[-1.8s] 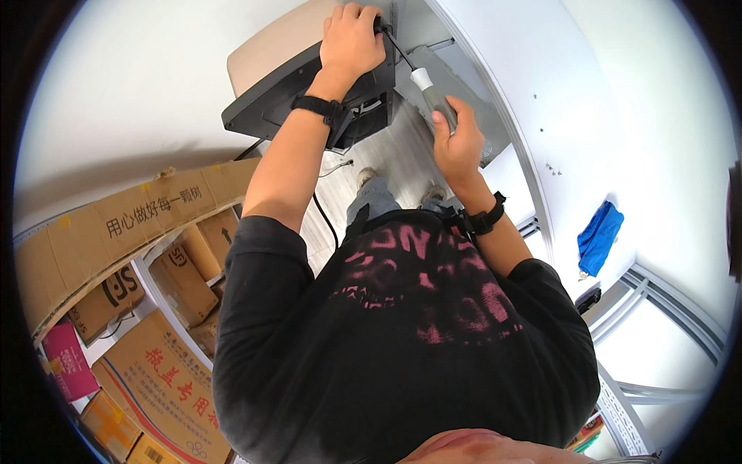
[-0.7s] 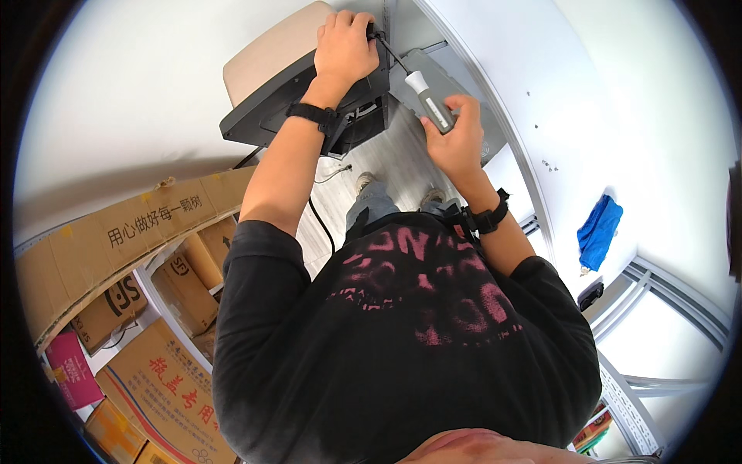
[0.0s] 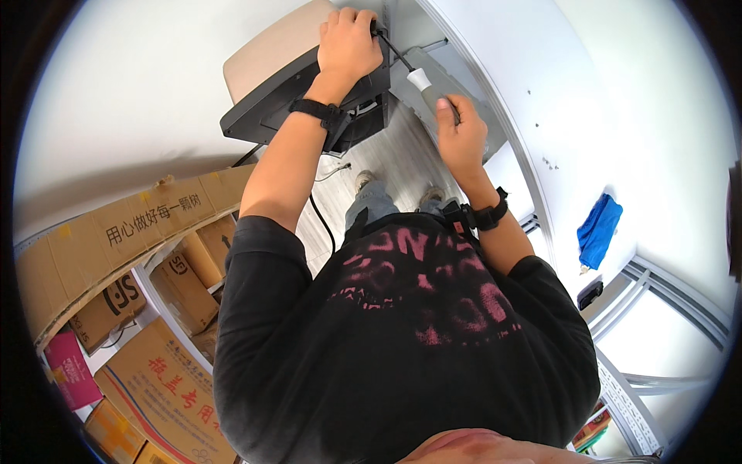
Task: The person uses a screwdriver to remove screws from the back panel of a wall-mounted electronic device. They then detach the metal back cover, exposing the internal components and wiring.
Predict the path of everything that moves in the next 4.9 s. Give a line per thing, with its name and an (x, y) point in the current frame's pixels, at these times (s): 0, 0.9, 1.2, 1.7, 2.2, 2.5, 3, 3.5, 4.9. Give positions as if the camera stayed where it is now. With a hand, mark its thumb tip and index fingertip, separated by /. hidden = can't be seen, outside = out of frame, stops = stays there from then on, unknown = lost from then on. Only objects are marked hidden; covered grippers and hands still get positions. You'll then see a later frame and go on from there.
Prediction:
grey and white screwdriver: (424, 87) (425, 92) (424, 89) (425, 91) (429, 95) (469, 109) (566, 174) (572, 175) (310, 190)
small metal screw: (537, 124) (537, 124) (537, 124) (537, 124) (537, 124) (537, 124) (537, 124) (530, 119) (248, 172)
left hand: (373, 36)/(374, 16) (376, 38)/(377, 18) (374, 37)/(375, 18) (373, 38)/(376, 18) (372, 42)/(375, 22) (367, 37)/(369, 17) (518, 121)/(518, 107) (521, 116)/(518, 111) (247, 166)/(256, 165)
right hand: (427, 114)/(449, 93) (425, 117)/(447, 98) (427, 113)/(444, 102) (429, 111)/(443, 99) (434, 117)/(443, 102) (477, 129)/(485, 117) (566, 191)/(571, 187) (574, 191)/(578, 186) (326, 201)/(326, 188)

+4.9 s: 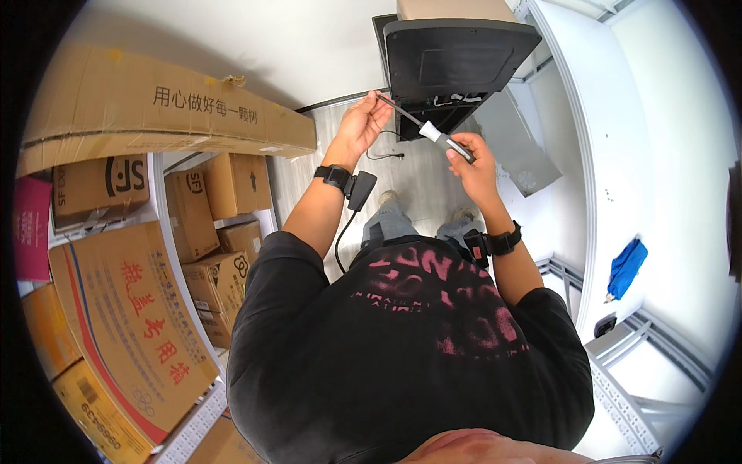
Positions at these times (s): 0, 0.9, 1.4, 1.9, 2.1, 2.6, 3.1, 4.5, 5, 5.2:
grey and white screwdriver: (437, 136) (432, 123) (424, 103) (422, 98) (420, 96) (422, 91) (427, 90) (423, 93) (421, 93) (417, 92)
small metal screw: (377, 94) (392, 63) (398, 45) (397, 41) (398, 42) hidden hidden hidden hidden hidden
left hand: (369, 92)/(378, 95) (388, 56)/(396, 63) (394, 47)/(400, 48) (393, 42)/(398, 46) (393, 43)/(396, 47) (391, 34)/(392, 20) (391, 43)/(392, 23) stops
right hand: (449, 151)/(452, 140) (433, 147)/(445, 129) (420, 125)/(432, 115) (417, 117)/(428, 110) (416, 113)/(426, 108) (418, 115)/(438, 100) (427, 118)/(448, 103) (424, 118)/(452, 110) (420, 118)/(441, 113) (424, 116)/(429, 125)

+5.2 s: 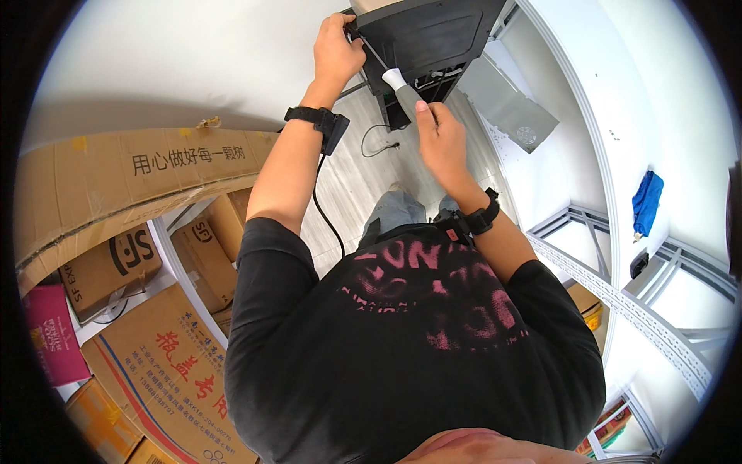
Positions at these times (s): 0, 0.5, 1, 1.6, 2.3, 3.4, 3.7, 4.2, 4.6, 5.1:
grey and white screwdriver: (400, 86) (395, 83) (393, 81) (388, 81) (391, 78) (396, 83) (398, 81) (517, 124) (600, 175) (617, 189)
left hand: (358, 39)/(351, 19) (376, 67)/(394, 74) (384, 67)/(395, 63) (386, 70)/(394, 67) (386, 65)/(393, 69) (355, 33)/(349, 17) (354, 34)/(346, 16) (398, 44)/(396, 18) (577, 116)/(580, 110) (599, 129)/(600, 126)
right hand: (415, 109)/(422, 116) (409, 103)/(417, 106) (397, 116)/(407, 116) (394, 103)/(404, 102) (408, 94)/(395, 110) (409, 88)/(404, 104) (422, 88)/(401, 108) (528, 137)/(519, 142) (601, 189)/(597, 187) (616, 203)/(616, 200)

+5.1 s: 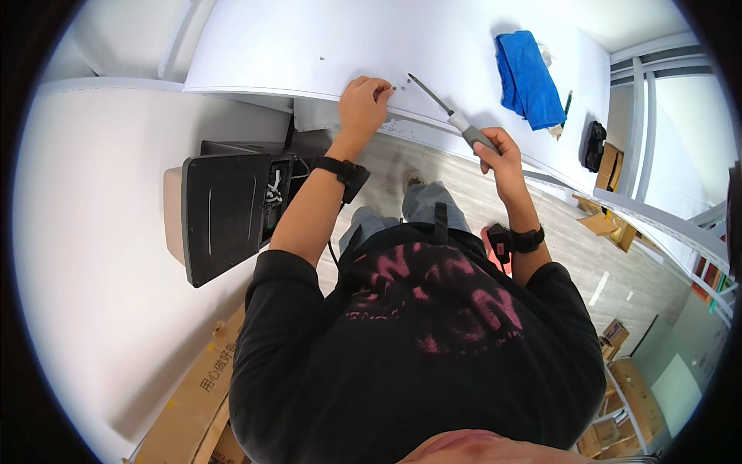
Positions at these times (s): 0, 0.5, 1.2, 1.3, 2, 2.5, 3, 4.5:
grey and white screwdriver: (465, 128) (382, 125) (307, 169) (302, 170) (309, 166) (302, 163) (294, 168) (283, 163)
small metal screw: (385, 89) (298, 111) (264, 181) (260, 180) (251, 163) hidden hidden hidden
left hand: (389, 91)/(387, 87) (296, 111)/(304, 111) (261, 178)/(267, 177) (259, 177)/(265, 177) (258, 164)/(263, 158) (231, 150)/(231, 143) (225, 158)/(226, 157) (224, 157)/(225, 156)
right hand: (476, 144)/(476, 138) (400, 136)/(398, 125) (329, 173)/(319, 158) (323, 175)/(313, 159) (319, 172)/(320, 162) (312, 167)/(313, 160) (305, 174)/(307, 165) (295, 164)/(302, 150)

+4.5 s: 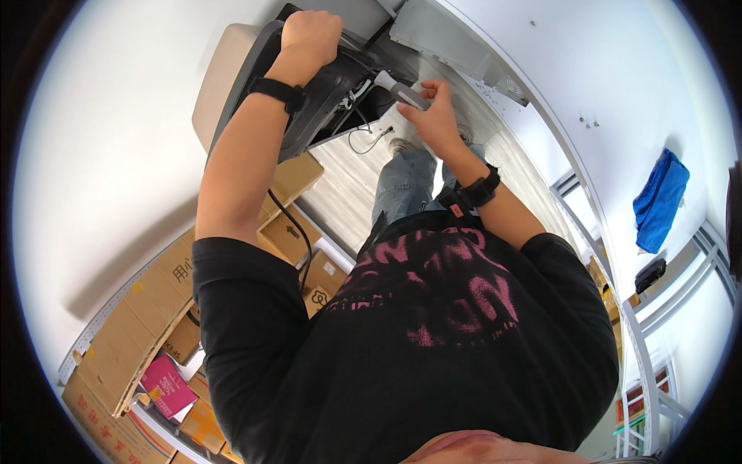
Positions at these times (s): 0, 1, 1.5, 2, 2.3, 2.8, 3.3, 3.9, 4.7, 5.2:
grey and white screwdriver: (393, 86) (392, 85) (393, 85) (388, 88) (388, 86) (385, 90) (385, 91) (394, 99) (503, 137) (531, 152)
left hand: (321, 40)/(322, 39) (322, 39)/(323, 39) (323, 40)/(324, 39) (321, 40)/(322, 39) (321, 41)/(321, 39) (322, 41)/(323, 40) (323, 41)/(324, 40) (321, 41)/(322, 41) (573, 120)/(578, 108) (588, 120)/(588, 112)
right hand: (409, 96)/(423, 84) (412, 98)/(424, 92) (409, 101)/(421, 98) (400, 106)/(413, 103) (409, 95)/(407, 112) (396, 100)/(402, 111) (400, 88)/(395, 112) (410, 101)/(407, 120) (512, 151)/(512, 152) (538, 166)/(537, 166)

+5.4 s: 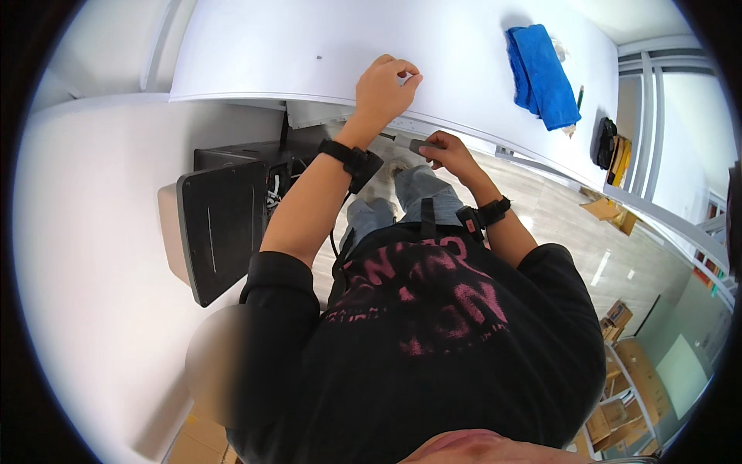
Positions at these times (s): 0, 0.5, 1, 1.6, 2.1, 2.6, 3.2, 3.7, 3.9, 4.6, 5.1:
grey and white screwdriver: (409, 144) (332, 156) (294, 214) (287, 238) (296, 257) (286, 267) (282, 271) stops
small metal screw: (419, 75) (278, 181) (261, 254) (265, 273) (263, 265) (250, 257) (248, 258) hidden hidden hidden hidden
left hand: (415, 78)/(412, 75) (277, 185)/(277, 184) (256, 266)/(257, 260) (261, 280)/(263, 274) (259, 270)/(262, 265) (249, 261)/(250, 258) (245, 260)/(248, 259) (247, 260)/(235, 259) stops
right hand: (422, 149)/(425, 149) (346, 156)/(348, 154) (301, 208)/(299, 202) (294, 234)/(293, 228) (309, 262)/(301, 247) (296, 273)/(298, 262) (290, 278)/(293, 267) (292, 275)/(292, 260) stops

